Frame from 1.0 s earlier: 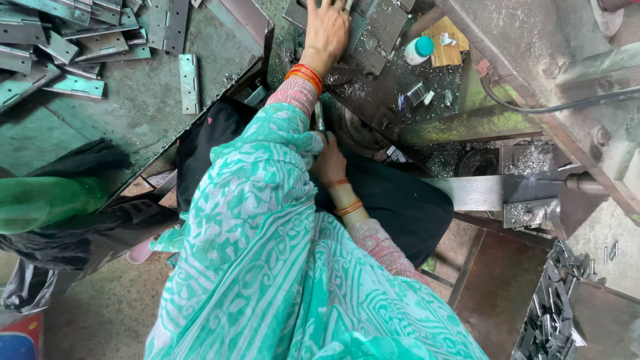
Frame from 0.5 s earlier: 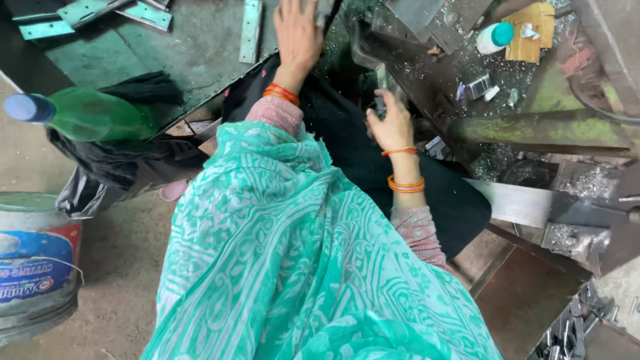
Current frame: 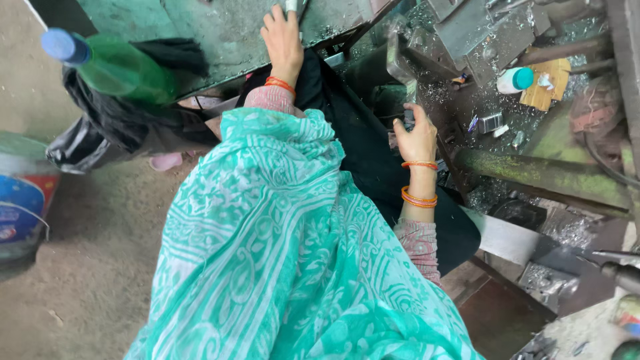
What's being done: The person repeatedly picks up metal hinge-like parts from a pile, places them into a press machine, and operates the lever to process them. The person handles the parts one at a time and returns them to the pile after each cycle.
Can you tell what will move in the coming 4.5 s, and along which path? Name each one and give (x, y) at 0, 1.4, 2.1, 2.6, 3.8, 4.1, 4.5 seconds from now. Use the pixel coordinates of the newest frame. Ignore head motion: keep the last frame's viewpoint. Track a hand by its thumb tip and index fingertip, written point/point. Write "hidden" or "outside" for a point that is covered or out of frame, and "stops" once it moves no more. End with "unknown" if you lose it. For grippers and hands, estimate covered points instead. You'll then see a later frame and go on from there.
folded steel hinge: hidden (314, 14) (481, 30) (490, 19) (496, 19) (498, 19) (500, 10)
metal press lever: (409, 108) (423, 109) (433, 100) (429, 102) (415, 107) (431, 97) (421, 105)
left hand: (293, 34)/(293, 14) (302, 17)/outside (448, 65)/(474, 39) (462, 44)/(486, 29) (465, 59)/(479, 32) (474, 33)/(472, 25) (476, 30)/(483, 16)
right hand: (398, 120)/(409, 105) (408, 120)/(419, 105) (410, 120)/(425, 101) (406, 122)/(422, 105) (389, 130)/(402, 115) (409, 118)/(426, 103) (391, 130)/(407, 115)

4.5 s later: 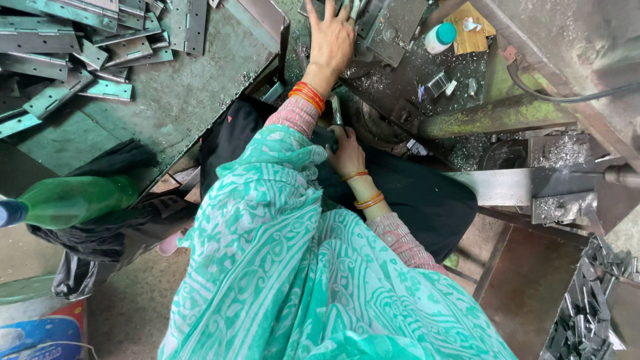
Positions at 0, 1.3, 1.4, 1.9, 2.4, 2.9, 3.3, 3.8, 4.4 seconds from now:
folded steel hinge: (357, 10) hidden hidden (353, 32) (341, 54) (389, 37) (349, 34) (358, 20) (352, 15)
left hand: (348, 34)/(348, 20) (352, 17)/(351, 16) (350, 16)/(350, 17) (333, 77)/(327, 62) (325, 75)/(329, 58) (350, 26)/(349, 16) (340, 77)/(335, 44) (344, 54)/(343, 35) (345, 32)/(345, 14)
right hand: (326, 151)/(332, 131) (319, 151)/(327, 135) (321, 152)/(329, 135) (324, 138)/(332, 121) (331, 126)/(341, 106) (403, 63)/(409, 60) (343, 87)/(342, 59) (322, 153)/(327, 134) (324, 145)/(328, 127)

